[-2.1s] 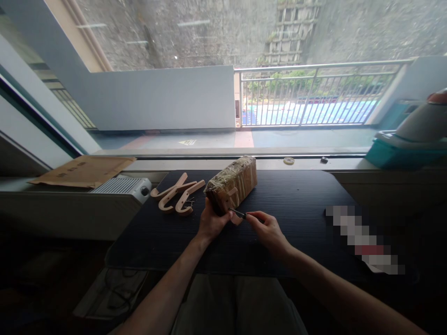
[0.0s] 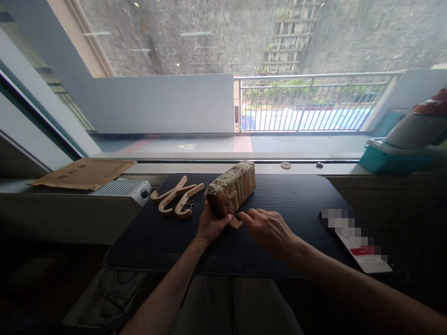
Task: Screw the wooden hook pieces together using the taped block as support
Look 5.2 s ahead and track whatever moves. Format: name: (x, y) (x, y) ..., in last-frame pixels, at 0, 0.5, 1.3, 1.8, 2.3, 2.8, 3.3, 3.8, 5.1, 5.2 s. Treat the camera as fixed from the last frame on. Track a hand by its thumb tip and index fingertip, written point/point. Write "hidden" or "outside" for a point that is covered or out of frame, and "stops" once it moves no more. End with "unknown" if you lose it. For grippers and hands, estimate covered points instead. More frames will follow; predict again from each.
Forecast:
black-handled screwdriver: (236, 216) (242, 212) (248, 207) (241, 207) (238, 204) (237, 196) (230, 196) (228, 197) (238, 220) (237, 219)
wooden hook piece: (229, 208) (228, 207) (217, 196) (217, 197) (218, 198) (219, 198) (219, 199) (220, 199) (228, 213) (228, 212)
left hand: (230, 216)/(217, 203) (230, 214)/(217, 201) (223, 207)/(214, 199) (223, 209)/(214, 199) (225, 211)/(214, 199) (225, 211)/(213, 198) (224, 211)/(213, 199) (225, 212)/(213, 199) (230, 218)/(219, 202) (230, 218)/(218, 203)
right hand: (250, 222)/(241, 219) (245, 210)/(245, 216) (252, 210)/(249, 207) (240, 208)/(236, 205) (239, 204)/(234, 203) (239, 200)/(234, 197) (231, 199)/(227, 195) (230, 201)/(225, 197) (240, 222)/(237, 219) (238, 223)/(237, 216)

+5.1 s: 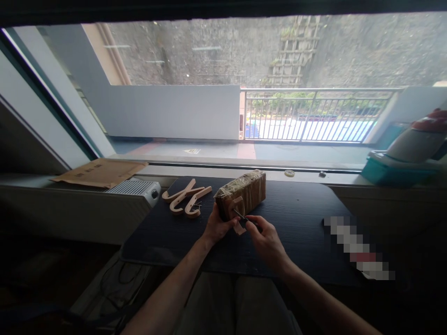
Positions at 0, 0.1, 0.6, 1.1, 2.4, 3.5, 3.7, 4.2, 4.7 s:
black-handled screwdriver: (246, 220) (245, 219) (245, 218) (240, 215) (245, 215) (246, 213) (239, 213) (244, 214) (244, 213)
right hand: (248, 221)/(245, 219) (247, 222)/(245, 217) (245, 221)/(243, 218) (248, 220)/(244, 220) (247, 216)/(244, 216) (246, 218)/(245, 207) (249, 221)/(243, 219) (248, 218)/(245, 215) (248, 220)/(242, 213)

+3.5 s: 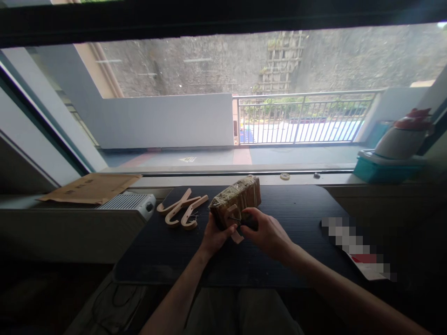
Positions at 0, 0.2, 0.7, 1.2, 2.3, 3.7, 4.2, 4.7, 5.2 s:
black-handled screwdriver: (242, 222) (235, 223) (241, 223) (240, 223) (237, 223) (243, 227) (250, 236) stops
right hand: (243, 227)/(242, 216) (246, 230)/(240, 228) (246, 226)/(242, 224) (245, 230)/(239, 223) (240, 229)/(235, 224) (244, 230)/(241, 226) (255, 240)/(249, 231) (252, 240)/(246, 233) (252, 237)/(247, 229)

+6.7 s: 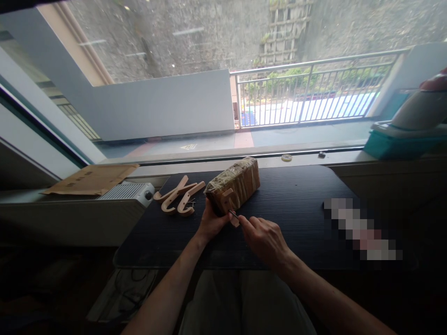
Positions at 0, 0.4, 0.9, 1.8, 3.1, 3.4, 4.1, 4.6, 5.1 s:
taped block: (235, 182) (234, 183) (233, 183) (233, 183) (232, 182) (232, 182) (226, 189) (224, 191) (238, 198)
black-handled screwdriver: (236, 217) (239, 218) (237, 216) (235, 214) (240, 214) (233, 212) (246, 215) (238, 214) (269, 215)
wooden hook piece: (229, 206) (230, 206) (229, 205) (227, 204) (228, 203) (228, 204) (210, 196) (211, 199) (216, 209)
left hand: (234, 214)/(220, 198) (233, 214)/(219, 199) (232, 213)/(218, 199) (231, 213)/(218, 199) (232, 213)/(218, 198) (231, 213)/(217, 200) (215, 210)/(210, 198) (215, 215)/(211, 204) (221, 212)/(217, 198)
right hand: (246, 226)/(238, 219) (245, 218)/(240, 220) (248, 223)/(241, 221) (243, 222)/(237, 221) (241, 217)/(240, 212) (240, 219)/(235, 217) (236, 224)/(242, 209) (226, 221)/(229, 214) (265, 220)/(263, 212)

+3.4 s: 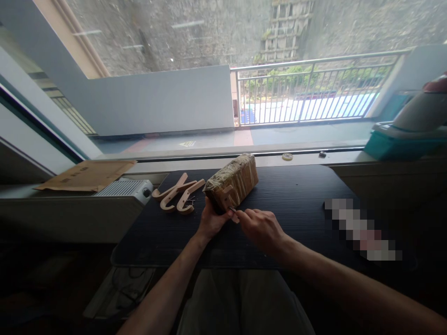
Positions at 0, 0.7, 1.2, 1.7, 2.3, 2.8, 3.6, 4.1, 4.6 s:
taped block: (233, 181) (227, 188) (225, 190) (240, 198) (238, 207) (237, 206) (241, 206) (234, 220) (235, 219)
black-handled screwdriver: (235, 211) (248, 215) (240, 214) (272, 215) (256, 199) (255, 198) (255, 200) (261, 209) (263, 213)
wooden hook piece: (228, 203) (209, 196) (208, 199) (213, 209) (217, 187) (216, 187) (216, 193) (221, 184) (227, 184)
left hand: (231, 212)/(218, 198) (217, 209)/(210, 196) (216, 214)/(212, 202) (223, 211)/(218, 196) (225, 189)/(226, 187) (228, 192)/(228, 191) (224, 216)/(220, 201) (214, 200)/(213, 190) (178, 213)/(186, 211)
right hand: (242, 219)/(236, 217) (238, 224)/(243, 208) (228, 221)/(230, 214) (268, 220)/(265, 212) (257, 200)/(252, 195) (257, 200)/(253, 195) (256, 202)/(253, 199) (261, 212)/(257, 208) (261, 216)/(260, 210)

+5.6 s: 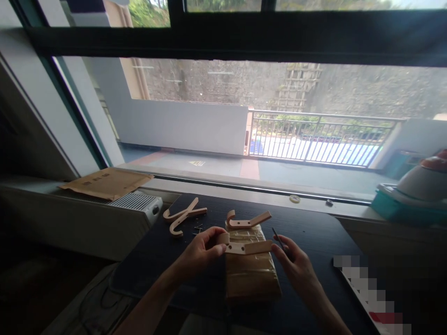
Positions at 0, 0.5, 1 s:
black-handled screwdriver: (283, 246) (277, 250) (283, 262)
wooden hook piece: (244, 248) (245, 257) (246, 278)
left hand: (228, 246)/(231, 236) (225, 251)/(229, 248) (224, 282)/(227, 265)
right hand: (275, 242)/(274, 235) (263, 250)/(264, 254) (269, 267)/(272, 270)

